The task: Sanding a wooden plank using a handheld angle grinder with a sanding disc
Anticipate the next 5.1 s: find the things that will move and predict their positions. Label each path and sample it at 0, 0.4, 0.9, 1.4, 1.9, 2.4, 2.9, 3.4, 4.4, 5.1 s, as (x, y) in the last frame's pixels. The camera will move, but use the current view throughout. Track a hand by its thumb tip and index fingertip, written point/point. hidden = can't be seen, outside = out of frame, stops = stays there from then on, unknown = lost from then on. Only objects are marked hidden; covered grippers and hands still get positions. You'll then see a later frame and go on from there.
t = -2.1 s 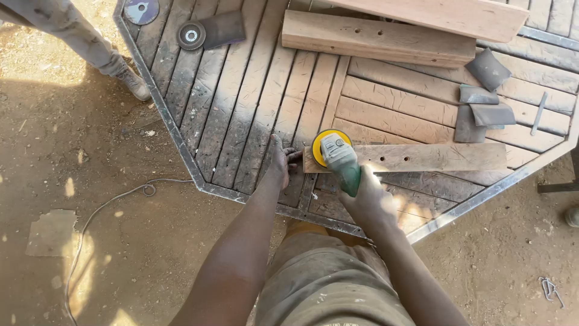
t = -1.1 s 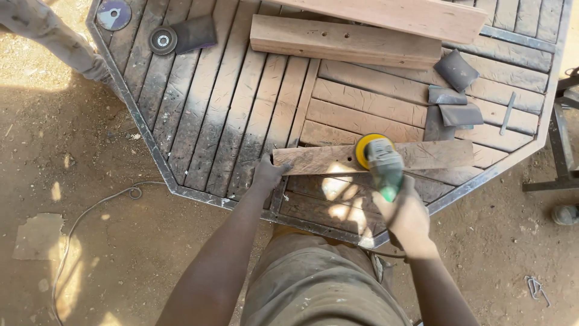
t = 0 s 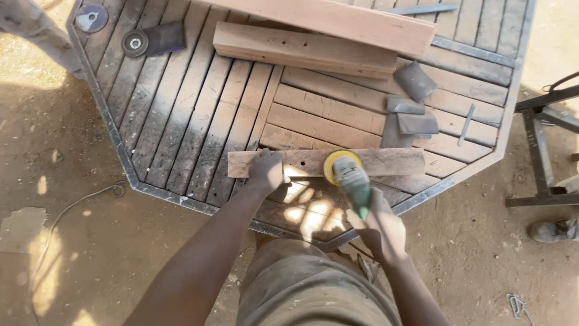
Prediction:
green angle grinder with yellow disc: (352, 181) (444, 192) (355, 188) (454, 184) (373, 195) (420, 192) (447, 199) (365, 196) (401, 187) (341, 186)
left hand: (281, 175)/(276, 163) (278, 183)/(274, 163) (274, 176)/(273, 164) (273, 182)/(273, 160) (274, 169)/(273, 165) (273, 171)/(271, 166) (274, 171)/(270, 165) (272, 175)/(270, 167) (273, 171)/(270, 165) (278, 161)/(272, 163)
right hand: (347, 209)/(369, 196) (421, 207)/(451, 207) (353, 212)/(374, 197) (435, 197)/(462, 203) (373, 217)/(393, 203) (403, 226)/(428, 218) (424, 220)/(453, 220) (371, 222)/(384, 202) (393, 226)/(418, 211) (352, 224)/(362, 193)

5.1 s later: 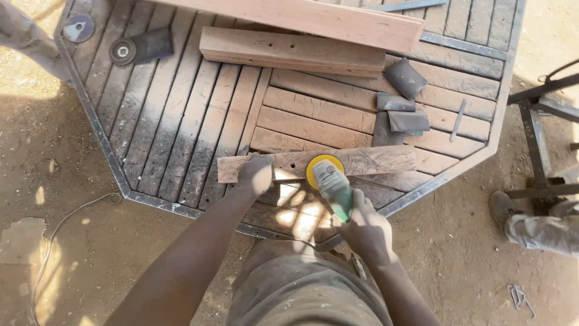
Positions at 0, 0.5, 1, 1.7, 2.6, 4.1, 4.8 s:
green angle grinder with yellow disc: (333, 187) (398, 177) (400, 166) (278, 174) (275, 188) (251, 185) (450, 188)
left hand: (270, 163)/(264, 165) (270, 172)/(266, 165) (261, 169)/(256, 167) (229, 165)/(230, 175) (225, 167)/(225, 178) (200, 154)/(212, 169) (229, 175)/(223, 171)
right hand: (345, 225)/(354, 193) (382, 203)/(410, 199) (388, 191)/(409, 188) (279, 203)/(298, 186) (271, 225)/(296, 197) (244, 213)/(269, 199) (429, 199)/(458, 210)

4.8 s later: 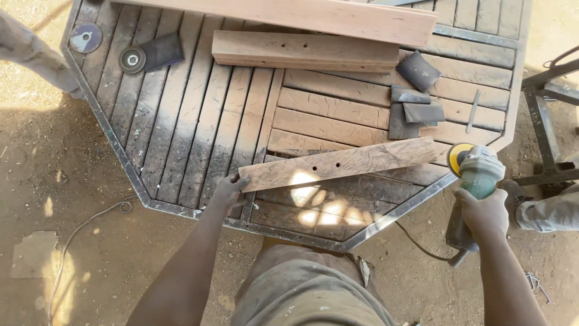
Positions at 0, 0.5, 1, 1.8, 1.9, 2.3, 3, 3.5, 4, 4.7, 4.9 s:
green angle grinder with yellow disc: (478, 178) (452, 176) (283, 169) (260, 174) (273, 174) (397, 184) (466, 177) (393, 174) (473, 181) (465, 191) (496, 200)
left hand: (250, 177)/(242, 174) (240, 160)/(244, 164) (222, 151)/(249, 161) (212, 149)/(249, 160) (213, 147)/(249, 159) (263, 160)/(239, 154) (301, 131)/(292, 141) stops
right hand: (457, 190)/(486, 200) (431, 191)/(462, 195) (281, 196)/(299, 181) (251, 206)/(275, 185) (264, 204)/(290, 191) (376, 194)/(403, 203) (445, 196)/(472, 192) (390, 205)/(406, 185) (455, 198)/(484, 193) (447, 215)/(468, 214) (476, 211)/(501, 221)

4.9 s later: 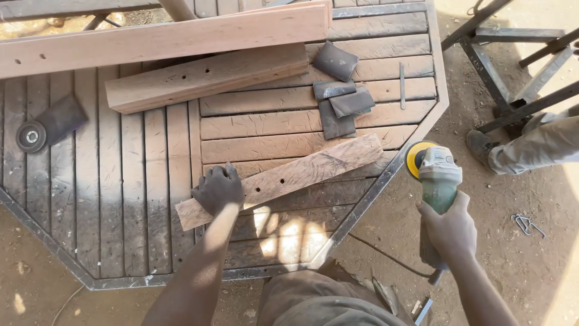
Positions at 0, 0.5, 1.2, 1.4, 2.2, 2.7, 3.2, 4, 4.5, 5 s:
green angle grinder with yellow disc: (438, 184) (320, 194) (299, 197) (355, 185) (402, 185) (318, 195) (411, 157) (320, 187) (252, 201) (207, 227)
left hand: (229, 163)/(224, 173) (226, 168)/(224, 171) (224, 167)/(223, 176) (225, 166)/(223, 174) (229, 167)/(224, 177) (229, 168)/(225, 177) (230, 167)/(225, 175) (191, 204)/(191, 212) (148, 211)/(189, 211) (151, 209)/(193, 209)
right hand: (421, 202)/(449, 204) (329, 226)/(340, 200) (313, 233)/(325, 198) (351, 226)/(375, 194) (388, 215)/(415, 200) (320, 232)/(336, 202) (394, 178)/(427, 167) (312, 219)/(335, 196) (249, 230)/(272, 213) (205, 266)/(227, 243)

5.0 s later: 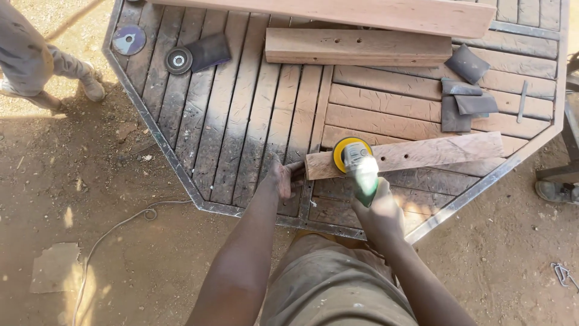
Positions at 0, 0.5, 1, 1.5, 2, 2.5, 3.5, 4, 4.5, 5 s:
green angle grinder with yellow disc: (361, 170) (422, 178) (552, 206) (527, 216) (477, 173) (561, 166) (508, 175) (543, 176) (567, 178) (465, 174)
short wooden plank with drilled holes: (405, 156) (409, 153) (431, 150) (445, 151) (426, 150) (435, 148) stops
left hand: (276, 150)/(306, 162) (294, 144)/(309, 162) (329, 150)/(310, 142) (408, 178)/(408, 132) (361, 169)/(357, 146) (364, 165)/(364, 147) stops
right hand: (354, 203)/(374, 189) (407, 204)/(435, 201) (530, 209)/(549, 225) (510, 233)/(530, 230) (478, 207)/(490, 184) (541, 190)/(570, 182) (513, 205)/(529, 182) (532, 204)/(553, 194) (550, 201)/(575, 196) (477, 205)/(484, 179)

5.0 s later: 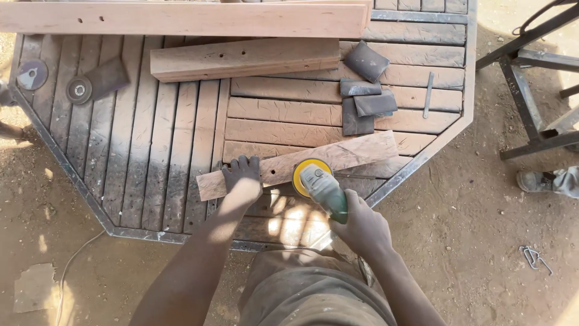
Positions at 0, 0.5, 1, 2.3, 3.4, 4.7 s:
green angle grinder with yellow disc: (324, 189) (428, 153) (241, 184) (369, 240) (296, 188) (242, 197)
short wooden plank with drilled holes: (298, 165) (290, 167) (268, 175) (282, 170) stops
left hand: (255, 178)/(252, 162) (272, 193)/(255, 163) (169, 209)/(160, 203) (257, 161)/(265, 160) (217, 199)/(208, 168) (206, 198)/(221, 172)
right hand: (332, 222)/(345, 193) (406, 173)/(442, 170) (239, 213)/(262, 192) (348, 259)/(372, 256) (278, 214)/(304, 211) (232, 230)/(258, 211)

